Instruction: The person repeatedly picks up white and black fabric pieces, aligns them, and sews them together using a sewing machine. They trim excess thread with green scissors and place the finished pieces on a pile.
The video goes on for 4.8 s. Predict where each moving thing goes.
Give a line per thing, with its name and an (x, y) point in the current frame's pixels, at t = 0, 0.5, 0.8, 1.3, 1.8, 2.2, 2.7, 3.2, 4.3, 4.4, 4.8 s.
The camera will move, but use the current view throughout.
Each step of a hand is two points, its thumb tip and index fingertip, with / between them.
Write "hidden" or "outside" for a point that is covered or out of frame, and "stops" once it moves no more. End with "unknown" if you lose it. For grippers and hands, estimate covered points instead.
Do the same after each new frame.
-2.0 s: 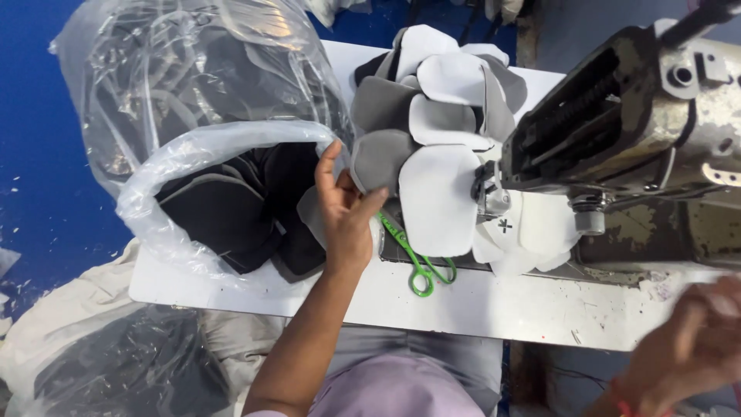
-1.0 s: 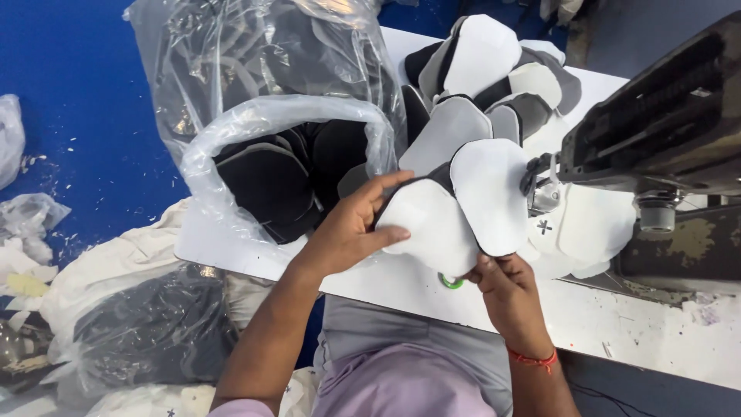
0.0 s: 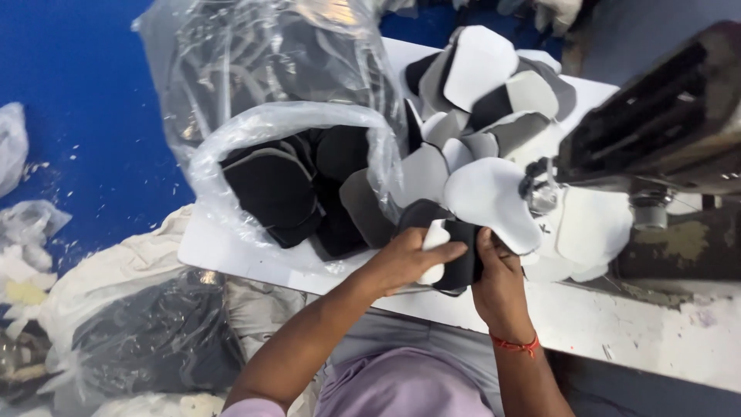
sewn fabric piece with star logo: (446, 251) (480, 276) (486, 276) (484, 262) (483, 268) (504, 265) (502, 257) (502, 254) (480, 245) (484, 248) (472, 234)
left hand: (461, 244)/(457, 252) (477, 270)/(496, 263) (501, 296)/(507, 276) (495, 267)/(494, 259) (501, 273)/(506, 259) (519, 281)/(526, 258) (507, 256)/(510, 240) (511, 264)/(516, 236) (494, 254)/(497, 241) (494, 259)/(497, 246) (468, 235)/(472, 222)
right hand: (489, 231)/(473, 231) (492, 234)/(501, 231) (505, 224)/(507, 228) (528, 228)/(525, 234) (514, 228)/(512, 230) (500, 253)/(501, 236) (498, 254)/(500, 228) (556, 245)/(538, 238) (558, 256)/(548, 242) (532, 257)/(524, 246) (499, 263)/(505, 233)

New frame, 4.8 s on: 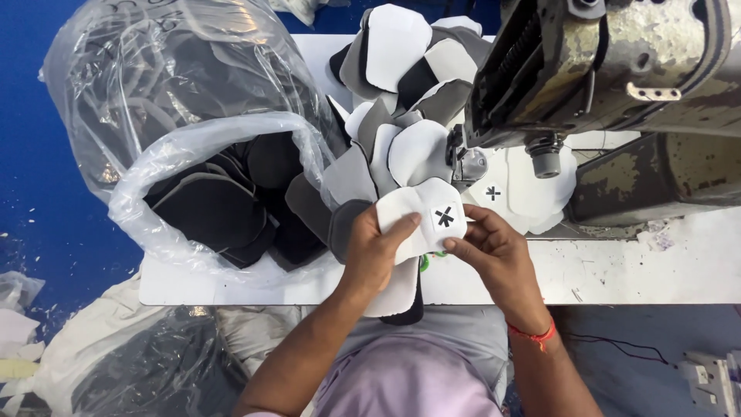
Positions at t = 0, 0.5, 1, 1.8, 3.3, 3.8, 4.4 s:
sewn fabric piece with star logo: (421, 218) (413, 216) (412, 220) (414, 247) hidden hidden hidden
white fabric piece: hidden hidden hidden (535, 184) (534, 196) (581, 181) (407, 242)
black fabric piece: hidden hidden hidden hidden (323, 228) (321, 220) (443, 260)
left hand: (416, 219)/(420, 206) (414, 232)/(409, 203) (412, 231)/(408, 204) (395, 223)/(415, 226) (301, 156)/(299, 131) (312, 218)/(291, 213) (426, 279)/(399, 238)
right hand: (451, 240)/(454, 209) (450, 240)/(456, 203) (446, 234)/(452, 212) (438, 225)/(417, 236) (524, 189)/(544, 166) (597, 178)/(621, 154) (453, 276)/(447, 254)

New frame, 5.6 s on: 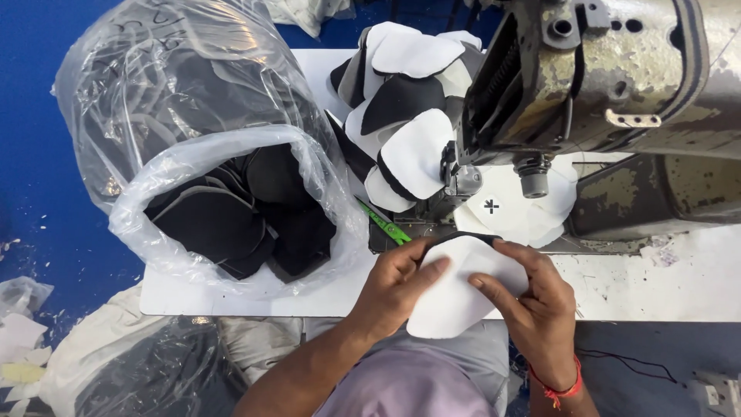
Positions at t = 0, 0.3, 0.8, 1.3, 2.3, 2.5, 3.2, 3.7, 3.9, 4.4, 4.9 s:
white fabric piece: (463, 286) (470, 298) (466, 288) (447, 269) (414, 198) (412, 212) (410, 199) (406, 194) (404, 186) (408, 173) (409, 157)
black fabric piece: (461, 237) (465, 242) (463, 239) (448, 241) (421, 245) hidden hidden hidden hidden (440, 226) hidden
left hand: (443, 265)/(454, 258) (452, 276)/(459, 252) (452, 277)/(458, 242) (409, 253)/(377, 180) (416, 212)/(414, 178) (420, 252)/(419, 213) (412, 219)/(412, 177) (407, 217)/(407, 178) (406, 216)/(408, 184) (408, 201)/(415, 165) (403, 188)/(418, 152)
right hand: (480, 281)/(497, 246) (489, 278)/(523, 225) (495, 272)/(501, 243) (484, 271)/(491, 245) (458, 205)/(456, 190) (457, 221)/(457, 198) (453, 214)/(455, 205) (456, 210)/(449, 197) (450, 206)/(448, 196) (454, 202)/(450, 192) (734, 255)/(736, 254)

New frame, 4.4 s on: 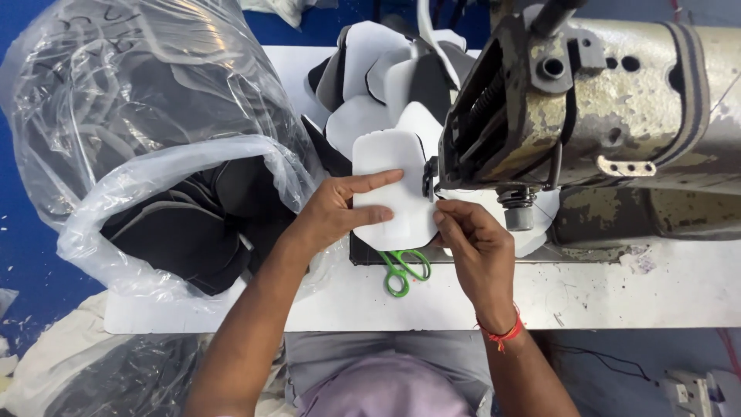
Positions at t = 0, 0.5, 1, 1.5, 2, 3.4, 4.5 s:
white fabric piece: (393, 190) (393, 174) (385, 167) (390, 171) (379, 189) (386, 195) (378, 196)
black fabric piece: (426, 243) hidden hidden hidden hidden (381, 167) hidden
left hand: (393, 216)/(401, 175) (387, 203)/(403, 163) (385, 198)/(401, 154) (379, 196)/(402, 172) (384, 217)/(394, 186) (399, 209)/(387, 176) (349, 199)/(332, 167)
right hand: (441, 217)/(438, 205) (727, 275)/(729, 273) (585, 244)/(556, 240) (399, 212)/(381, 232) (416, 219)/(409, 240) (471, 143)/(462, 139) (405, 207)/(386, 224)

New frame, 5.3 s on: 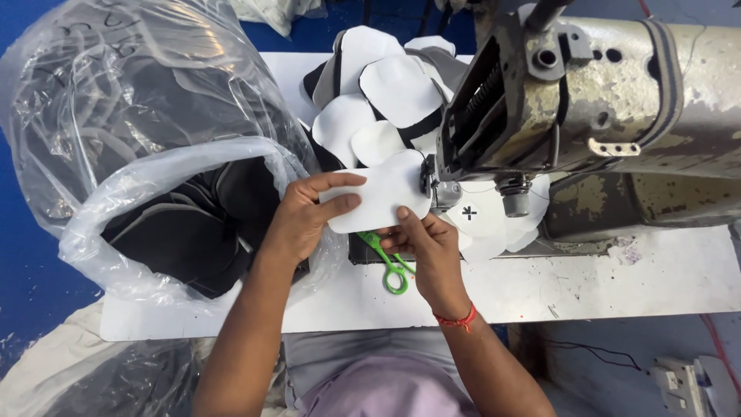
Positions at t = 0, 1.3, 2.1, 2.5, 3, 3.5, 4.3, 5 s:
white fabric piece: (376, 193) (404, 222) (404, 176) stops
white fabric piece: hidden hidden (513, 212) (508, 212) (578, 211) (516, 266) (451, 328) (468, 335)
black fabric piece: hidden hidden hidden hidden hidden hidden (265, 246) (250, 244)
left hand: (357, 200)/(363, 182) (408, 269)/(405, 240) (385, 238)/(394, 229) (290, 265)/(294, 251) (259, 186)/(203, 166) (265, 190)/(217, 170) (256, 246)/(220, 230) (234, 238)/(228, 219)
right hand: (406, 211)/(392, 224) (459, 228)/(447, 227) (509, 239)/(508, 229) (472, 228)/(479, 212) (588, 235)/(586, 237) (569, 278)/(570, 273) (474, 312)/(467, 303) (483, 292)/(474, 302)

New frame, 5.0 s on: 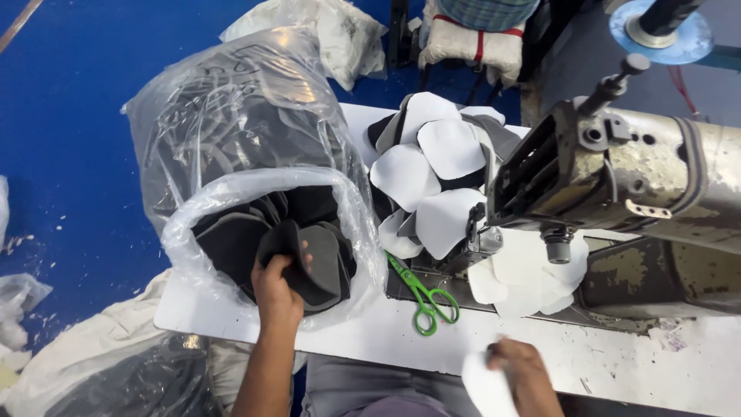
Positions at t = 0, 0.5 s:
white fabric piece: (490, 386) (462, 342)
black fabric piece: (301, 262) (383, 291)
left hand: (289, 253)/(286, 236) (362, 277)/(366, 266)
right hand: (508, 344)/(498, 353) (478, 343)/(474, 331)

